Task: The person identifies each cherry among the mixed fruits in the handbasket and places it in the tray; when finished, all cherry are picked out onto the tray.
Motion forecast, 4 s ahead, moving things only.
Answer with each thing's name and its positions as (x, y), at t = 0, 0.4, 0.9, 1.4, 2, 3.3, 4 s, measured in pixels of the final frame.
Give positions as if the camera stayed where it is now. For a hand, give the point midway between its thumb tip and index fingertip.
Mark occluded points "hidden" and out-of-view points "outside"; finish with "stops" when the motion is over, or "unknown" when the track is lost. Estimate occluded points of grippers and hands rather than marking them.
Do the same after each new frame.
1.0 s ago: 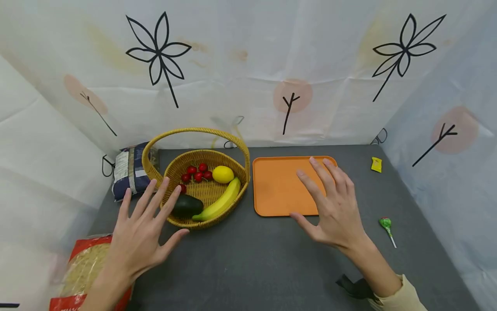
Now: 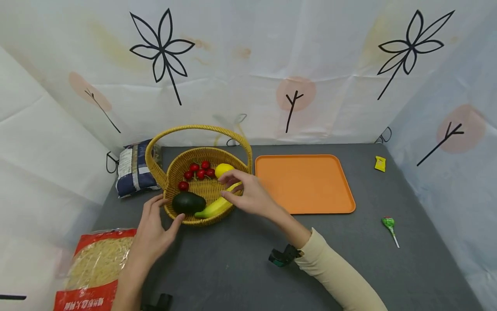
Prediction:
red cherry: (200, 175) (200, 175) (199, 175) (197, 176) (198, 179) (258, 183) (270, 166)
right hand: (218, 189) (203, 177) (195, 172) (194, 176) (192, 180) (252, 187) (267, 167)

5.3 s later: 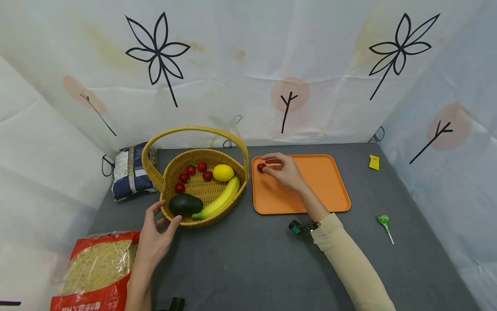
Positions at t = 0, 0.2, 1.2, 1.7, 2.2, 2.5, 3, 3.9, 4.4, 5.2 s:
red cherry: (179, 187) (179, 187) (179, 187) (179, 187) (179, 187) (179, 186) (187, 175) (252, 183) (276, 166) (277, 165)
right hand: (262, 164) (262, 164) (193, 184) (179, 186) (176, 186) (175, 186) (183, 177) (249, 186) (275, 167) (277, 166)

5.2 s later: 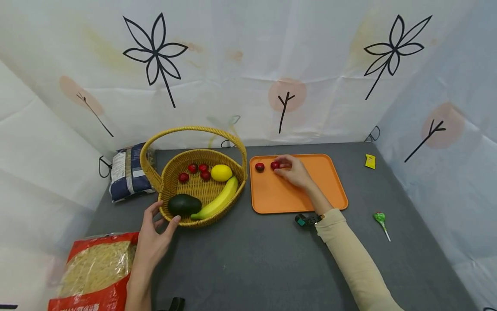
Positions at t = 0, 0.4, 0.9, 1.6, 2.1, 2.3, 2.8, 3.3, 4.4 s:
right hand: (274, 165) (275, 165) (274, 162) (240, 179) (196, 179) (187, 177) (180, 175) (177, 179) (179, 176)

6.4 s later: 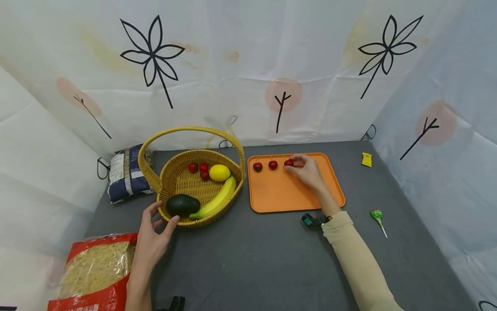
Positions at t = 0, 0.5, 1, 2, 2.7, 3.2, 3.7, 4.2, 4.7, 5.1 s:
red cherry: (193, 168) (193, 168) (193, 168) (193, 168) (193, 168) (190, 169) (188, 170) (187, 172) stops
right hand: (287, 164) (287, 162) (287, 159) (234, 176) (189, 168) (185, 166) (181, 170) (180, 173) stops

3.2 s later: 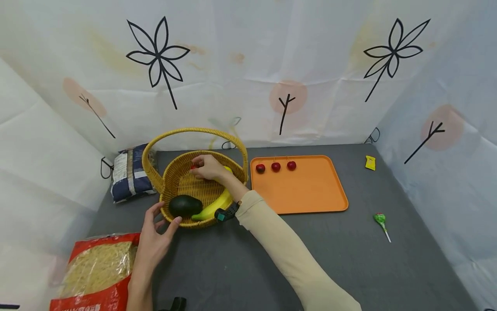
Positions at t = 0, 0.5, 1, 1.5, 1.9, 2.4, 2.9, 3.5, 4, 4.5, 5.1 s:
red cherry: (193, 169) (191, 170) (190, 173) (187, 174) (187, 173) (197, 177) (251, 175) (270, 181) (262, 186) stops
right hand: (188, 166) (184, 171) (183, 173) (183, 176) (182, 175) (193, 179) (246, 178) (266, 181) (258, 187) (258, 188) (264, 181)

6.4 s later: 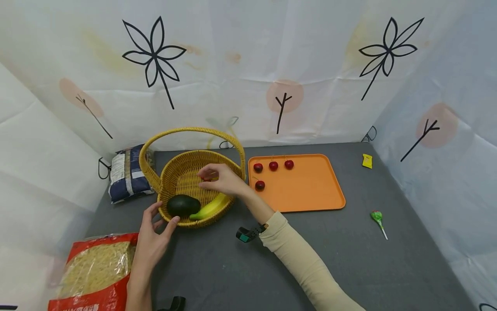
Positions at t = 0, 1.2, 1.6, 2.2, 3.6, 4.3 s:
red cherry: hidden (190, 188) (190, 189) (192, 183) (279, 175) (277, 181)
right hand: (196, 182) (186, 187) (185, 190) (186, 184) (274, 175) (274, 183)

